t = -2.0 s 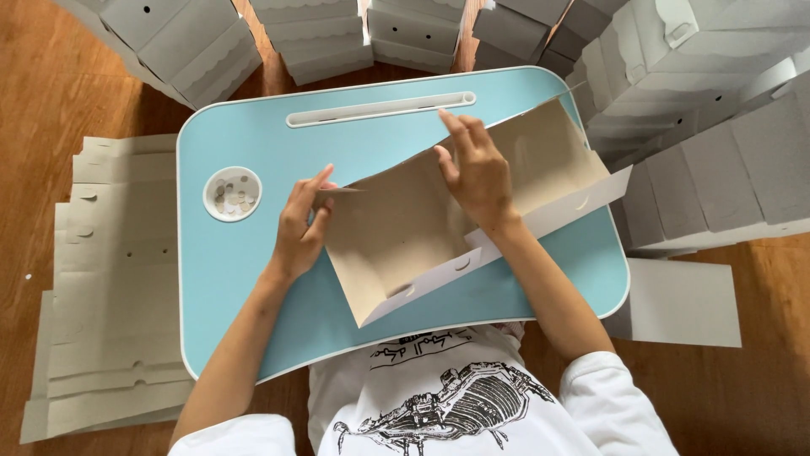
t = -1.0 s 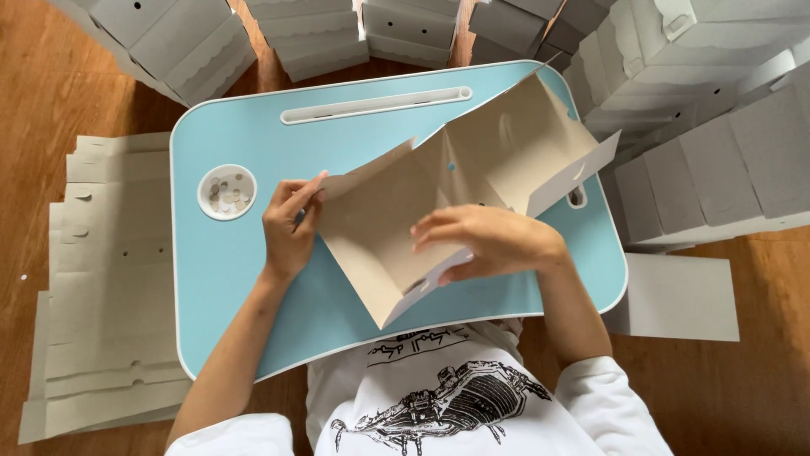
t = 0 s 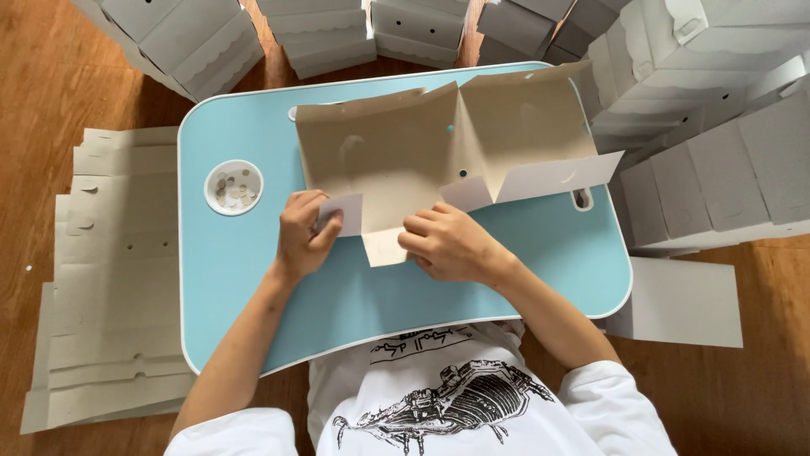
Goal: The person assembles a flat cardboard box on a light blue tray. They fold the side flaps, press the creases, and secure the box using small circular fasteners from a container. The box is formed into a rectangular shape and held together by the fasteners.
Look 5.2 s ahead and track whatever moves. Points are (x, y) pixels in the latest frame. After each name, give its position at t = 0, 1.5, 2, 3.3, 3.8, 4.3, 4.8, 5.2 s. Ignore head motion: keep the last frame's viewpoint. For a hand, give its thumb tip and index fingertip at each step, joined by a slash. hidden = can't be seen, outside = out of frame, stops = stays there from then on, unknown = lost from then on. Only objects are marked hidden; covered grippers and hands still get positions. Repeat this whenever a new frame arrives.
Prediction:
white cardboard box with brown interior: (453, 149) (452, 154) (455, 156) (454, 151) (453, 148) (454, 142) (452, 142) (440, 132)
left hand: (337, 213)/(329, 222) (366, 243)/(386, 222) (373, 246)/(393, 231) (377, 244)/(391, 217) (376, 230)/(380, 225) (383, 238)/(385, 236) (386, 231)/(384, 229) (371, 218)/(371, 216)
right hand: (414, 245)/(413, 247) (389, 247)/(400, 263) (387, 239)/(395, 255) (391, 231)/(394, 238) (392, 229)/(393, 242) (390, 234)/(393, 243) (396, 221)/(403, 190) (412, 194)/(451, 127)

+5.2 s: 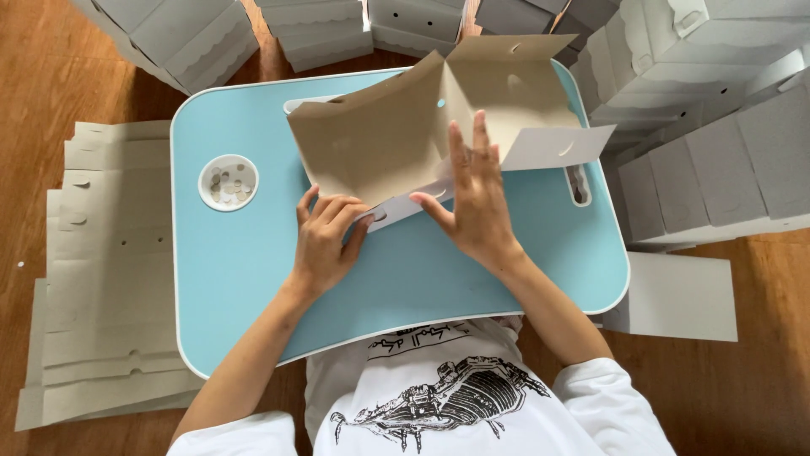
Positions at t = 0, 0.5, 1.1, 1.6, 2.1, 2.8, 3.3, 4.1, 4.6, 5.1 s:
white cardboard box with brown interior: (440, 129) (424, 130) (421, 128) (404, 121) (398, 117) (392, 117) (395, 120) (406, 132) (420, 138) (415, 131)
right hand: (411, 193)/(451, 125) (397, 213)/(401, 178) (410, 206)/(406, 164) (414, 209)/(396, 179) (424, 190)/(410, 179) (420, 177)/(421, 187) (415, 180)/(423, 193) (415, 188)/(411, 188) (435, 216)/(421, 204) (425, 196)/(417, 199)

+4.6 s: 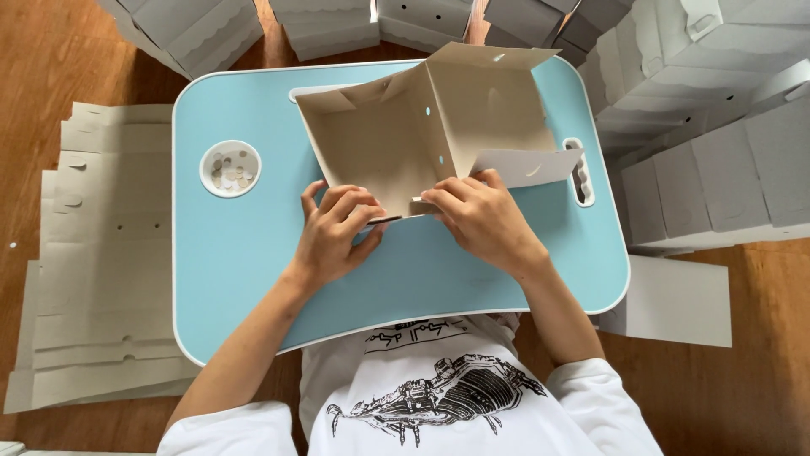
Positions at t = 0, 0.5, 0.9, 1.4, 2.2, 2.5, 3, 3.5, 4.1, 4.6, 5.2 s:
white cardboard box with brown interior: (430, 133) (425, 125) (429, 129) (426, 128) (422, 130) (385, 150) (387, 154) (399, 160) (319, 140) (317, 134) (315, 131)
left hand: (379, 223)/(381, 215) (379, 220)/(381, 216) (379, 220)/(382, 219) (378, 221)/(381, 220) (296, 193)/(320, 169) (248, 171)/(286, 138) (278, 172)/(289, 173) (343, 238)/(346, 233) (382, 225)/(380, 238) (374, 215)/(375, 214) (373, 200)/(369, 173)
right hand: (441, 212)/(428, 199) (432, 192)/(424, 194) (436, 186)/(430, 191) (436, 188)/(428, 193) (431, 199)/(434, 212) (430, 198)/(439, 215) (446, 172)/(448, 196) (470, 160)/(472, 176) (411, 223)/(405, 206) (441, 189)/(422, 177) (431, 194)/(422, 198)

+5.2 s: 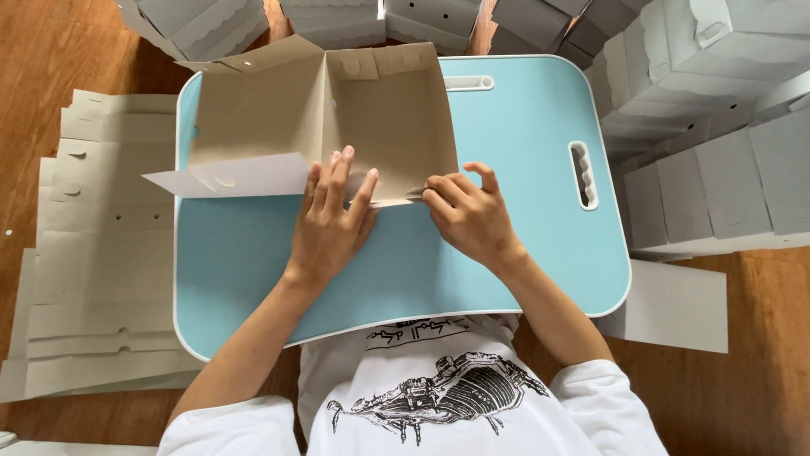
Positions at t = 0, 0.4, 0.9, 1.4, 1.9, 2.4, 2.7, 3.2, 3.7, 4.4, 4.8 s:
left hand: (378, 198)/(374, 170) (391, 210)/(403, 198) (386, 212)/(388, 196) (382, 212)/(380, 209) (379, 212)/(378, 208) (377, 211)/(377, 208) (377, 211)/(377, 209) (377, 212)/(377, 209) (376, 211)/(376, 209) (374, 210)/(373, 210) (372, 212)/(373, 216)
right hand: (435, 193)/(426, 197) (427, 191)/(427, 202) (415, 193)/(426, 204) (418, 193)/(424, 207) (430, 214)/(431, 218) (427, 195)/(428, 202) (424, 193)/(427, 204) (420, 195)/(428, 207) (432, 213)/(411, 191) (442, 183)/(415, 174) (440, 183)/(414, 181)

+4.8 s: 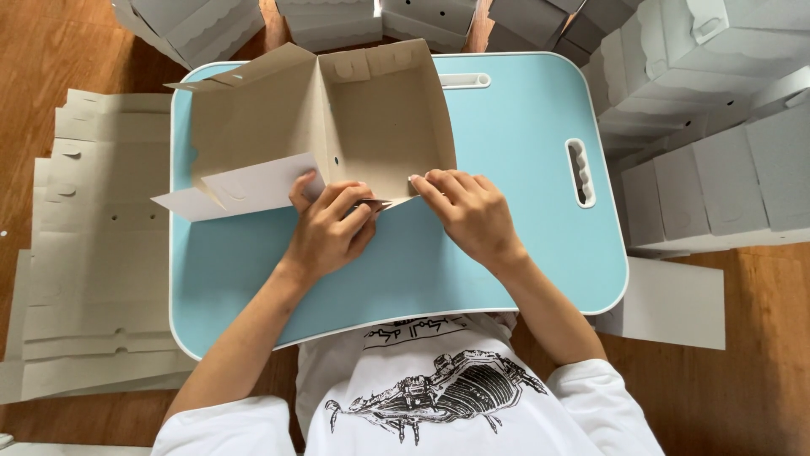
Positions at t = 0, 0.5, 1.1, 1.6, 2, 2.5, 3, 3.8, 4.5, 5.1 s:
white cardboard box with brown interior: (320, 130) (322, 133) (342, 133) (342, 132) (332, 130) (327, 122) (336, 133) (348, 139) (349, 140) (346, 146)
left hand: (369, 210)/(370, 215) (370, 212)/(373, 216) (373, 213)/(371, 217) (372, 213)/(370, 218) (369, 212)/(370, 214) (348, 196)/(373, 174) (374, 209)/(393, 192) (363, 215)/(396, 187) (370, 223)/(399, 191) (389, 230)/(405, 198)
right hand: (437, 182)/(411, 179) (429, 186)/(420, 192) (441, 223)/(426, 207) (441, 207)/(432, 204) (443, 196)/(435, 201) (431, 182)/(414, 178) (391, 212)/(389, 214) (396, 220)/(398, 221) (394, 217)/(397, 222) (393, 219)/(400, 229)

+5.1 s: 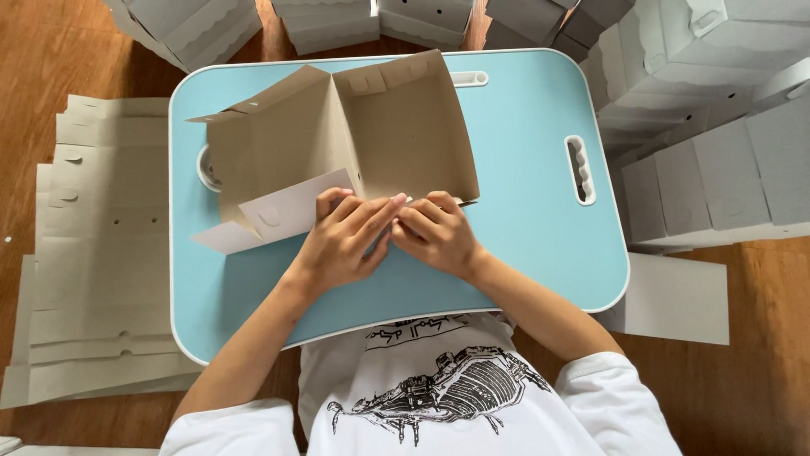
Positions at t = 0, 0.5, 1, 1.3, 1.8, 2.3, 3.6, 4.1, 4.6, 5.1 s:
white cardboard box with brown interior: (342, 147) (344, 150) (348, 150) (345, 145) (360, 128) (367, 118) (440, 125) (443, 126) (441, 125) (446, 136)
left hand: (387, 231)/(402, 198) (387, 239)/(400, 196) (377, 247)/(399, 201) (369, 224)/(394, 191) (383, 220)/(379, 188) (328, 192)/(292, 136) (362, 226)/(380, 211) (363, 219)/(350, 217) (359, 213)/(338, 210) (372, 231)/(395, 199)
right hand: (390, 219)/(398, 229) (387, 229)/(395, 239) (391, 231)/(397, 240) (393, 211)/(398, 218) (413, 191)/(401, 186) (426, 180)/(423, 177) (405, 211)/(405, 224) (409, 211)/(408, 222) (401, 226)/(409, 238) (396, 243)/(405, 254)

